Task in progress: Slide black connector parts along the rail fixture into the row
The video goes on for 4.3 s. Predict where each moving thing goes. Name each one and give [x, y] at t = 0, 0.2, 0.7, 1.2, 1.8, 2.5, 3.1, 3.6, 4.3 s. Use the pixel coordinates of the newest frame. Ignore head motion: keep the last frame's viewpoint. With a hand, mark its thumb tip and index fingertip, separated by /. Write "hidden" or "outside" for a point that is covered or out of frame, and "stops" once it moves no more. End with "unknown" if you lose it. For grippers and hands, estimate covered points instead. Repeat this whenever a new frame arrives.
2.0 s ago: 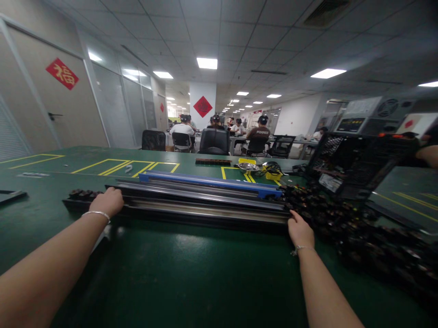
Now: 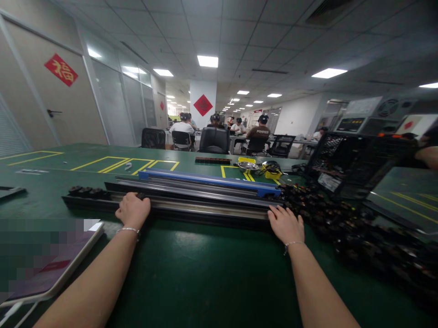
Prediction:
small black connector part: [142, 196] [144, 197] [147, 198] [150, 198] [153, 198] [155, 198] [158, 199] [163, 200] [164, 200]
left hand: [146, 197]/[138, 195] [148, 198]/[141, 195] [151, 198]/[145, 196] [154, 199]/[148, 196] [156, 199]/[151, 197] [159, 200]/[154, 197] [162, 200]/[157, 198] [167, 201]/[162, 198] [168, 201]/[163, 199]

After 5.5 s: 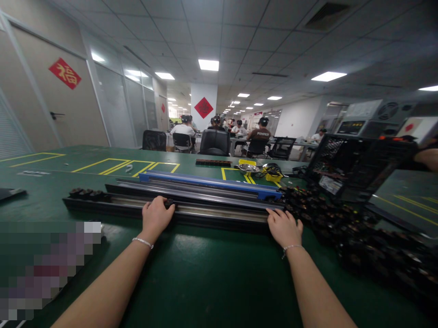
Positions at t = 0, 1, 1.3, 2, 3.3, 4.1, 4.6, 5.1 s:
small black connector part: [168, 204] [172, 204] [174, 204] [176, 205] [184, 206] [189, 206] [190, 207] [194, 208]
left hand: [172, 204]/[167, 202] [176, 205]/[171, 202] [178, 205]/[173, 203] [180, 206]/[177, 203] [186, 208]/[183, 203] [186, 209]/[185, 203] [184, 209]/[187, 204] [186, 212]/[189, 207]

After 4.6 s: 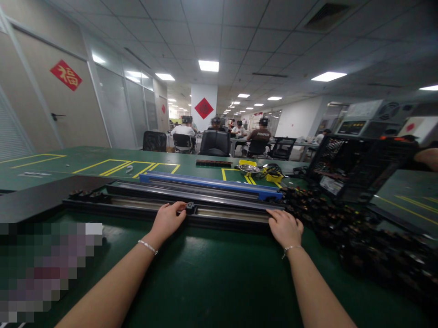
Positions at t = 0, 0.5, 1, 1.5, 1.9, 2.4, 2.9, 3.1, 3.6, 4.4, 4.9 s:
small black connector part: [190, 208] [194, 209] [197, 210] [199, 209] [202, 210] [204, 211] [206, 211] stops
left hand: [185, 211]/[187, 205] [187, 213]/[189, 208] [190, 216]/[193, 209] [191, 218]/[195, 209] [194, 220]/[198, 210] [194, 223]/[199, 213] [194, 225]/[201, 214] [195, 225]/[202, 214] [196, 227]/[203, 216] [197, 229]/[204, 215] [199, 229]/[205, 210]
right hand: [274, 218]/[267, 211] [274, 218]/[267, 211] [274, 218]/[266, 211] [274, 218]/[267, 211] [274, 218]/[267, 211] [275, 219]/[267, 213] [274, 218]/[267, 213] [262, 217]/[255, 210] [222, 230]/[213, 216] stops

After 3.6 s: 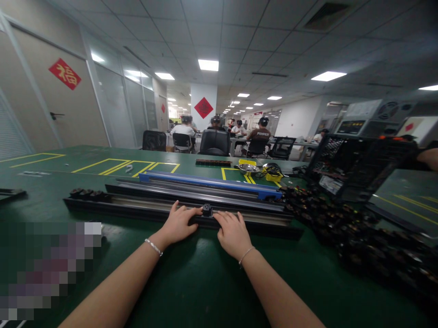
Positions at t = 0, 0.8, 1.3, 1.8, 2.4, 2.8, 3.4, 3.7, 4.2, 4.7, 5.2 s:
small black connector part: [207, 210] [207, 210] [208, 210] [209, 211] [211, 211] [212, 211] [214, 212] [218, 212] [220, 212] [222, 212] [225, 212]
right hand: [221, 229]/[212, 215] [221, 229]/[211, 216] [223, 228]/[211, 216] [222, 229]/[212, 216] [225, 226]/[213, 216] [228, 226]/[215, 216] [232, 227]/[217, 216] [234, 226]/[220, 217] [237, 226]/[222, 218] [237, 225]/[224, 218] [238, 224]/[227, 219]

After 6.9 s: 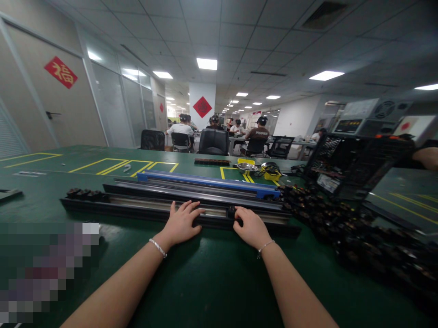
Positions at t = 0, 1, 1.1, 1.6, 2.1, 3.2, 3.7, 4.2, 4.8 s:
small black connector part: [232, 212] [234, 212] [235, 212] [236, 211] [239, 211] [244, 211] [247, 211] [248, 212] [251, 211]
right hand: [238, 222]/[235, 222] [230, 211]/[232, 204] [230, 211]/[234, 203] [233, 212]/[239, 205] [236, 213]/[239, 205] [242, 214]/[245, 204] [244, 215]/[246, 204] [246, 215]/[250, 205] [248, 215]/[252, 205]

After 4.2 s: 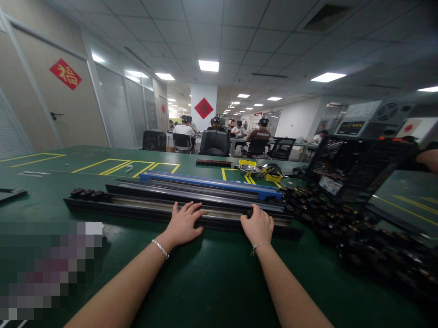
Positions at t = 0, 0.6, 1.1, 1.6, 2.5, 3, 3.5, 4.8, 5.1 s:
small black connector part: [250, 213] [253, 213] [255, 214] [257, 214] [263, 215] [265, 215] [267, 216] [274, 216] [275, 217]
right hand: [248, 216]/[252, 206] [251, 217]/[254, 206] [253, 217]/[256, 207] [254, 217]/[259, 209] [259, 218]/[262, 211] [262, 218]/[265, 210] [265, 219]/[267, 211] [271, 219]/[274, 211] [273, 219]/[275, 211]

